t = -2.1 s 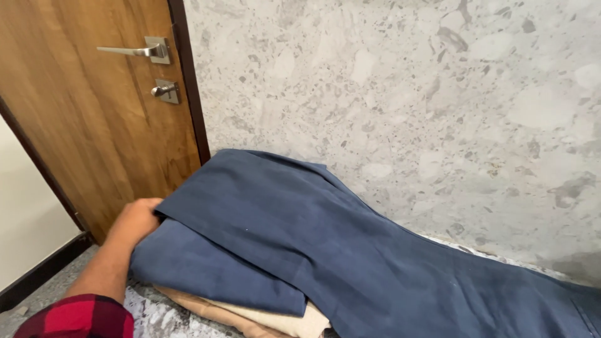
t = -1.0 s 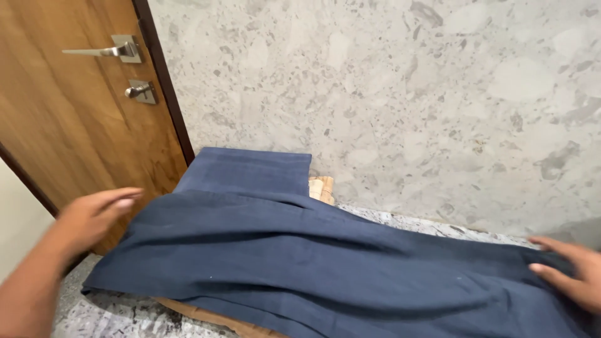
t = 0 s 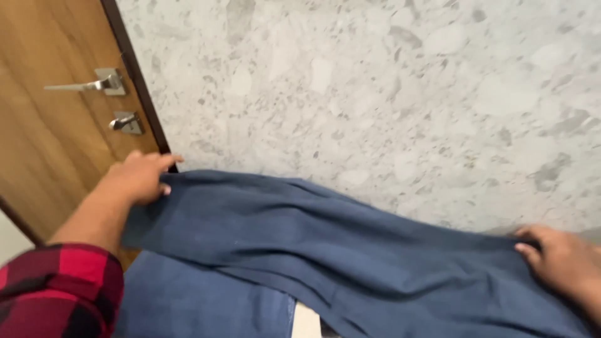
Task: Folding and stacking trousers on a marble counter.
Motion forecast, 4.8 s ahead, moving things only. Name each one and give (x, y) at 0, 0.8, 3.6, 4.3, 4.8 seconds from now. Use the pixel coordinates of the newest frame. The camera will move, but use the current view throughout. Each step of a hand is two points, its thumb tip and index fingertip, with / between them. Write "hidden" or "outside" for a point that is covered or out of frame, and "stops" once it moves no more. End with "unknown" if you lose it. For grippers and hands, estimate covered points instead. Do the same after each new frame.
slate blue trousers: (366, 268) (371, 277) (356, 289) (363, 291) (371, 297)
left hand: (168, 188)/(174, 161) (170, 256)/(175, 245) unknown
right hand: (515, 244)/(520, 233) outside (357, 250)/(354, 222) outside/(406, 291) outside/(439, 301)

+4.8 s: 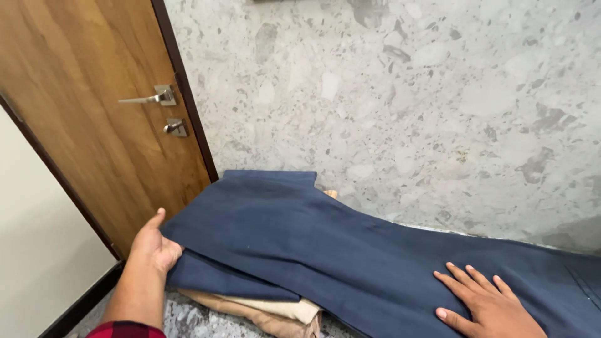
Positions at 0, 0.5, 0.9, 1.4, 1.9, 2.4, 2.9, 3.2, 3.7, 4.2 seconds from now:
left hand: (163, 210)/(177, 213) (177, 209)/(161, 192) (281, 190)/(284, 181) (285, 198)/(284, 190) (284, 181)/(280, 182) (249, 186)/(246, 181) (258, 196)/(253, 177) (266, 187)/(264, 176) (233, 202)/(227, 185) (194, 231)/(193, 246)
right hand: (439, 312)/(441, 273) (443, 317)/(445, 276) (448, 315)/(450, 277) (454, 314)/(448, 275) (459, 321)/(454, 280) (511, 303)/(510, 276) (521, 304)/(531, 272) (522, 304)/(525, 271) (551, 280)/(561, 255) (561, 294)/(573, 271)

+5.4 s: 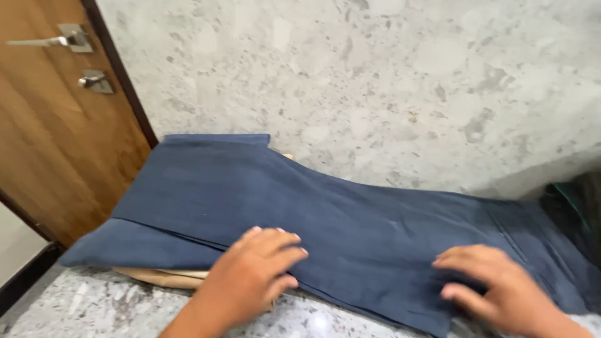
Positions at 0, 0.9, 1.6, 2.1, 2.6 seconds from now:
slate blue trousers: (324, 235) (333, 233) (338, 235) (340, 232) (333, 233)
left hand: (292, 280)/(297, 251) (380, 284)/(371, 289) (389, 337)/(400, 302) (388, 301)/(381, 261) (382, 320)/(374, 258)
right hand: (451, 291)/(445, 265) (454, 315)/(455, 289) outside/(428, 328) outside (396, 307)/(385, 275)

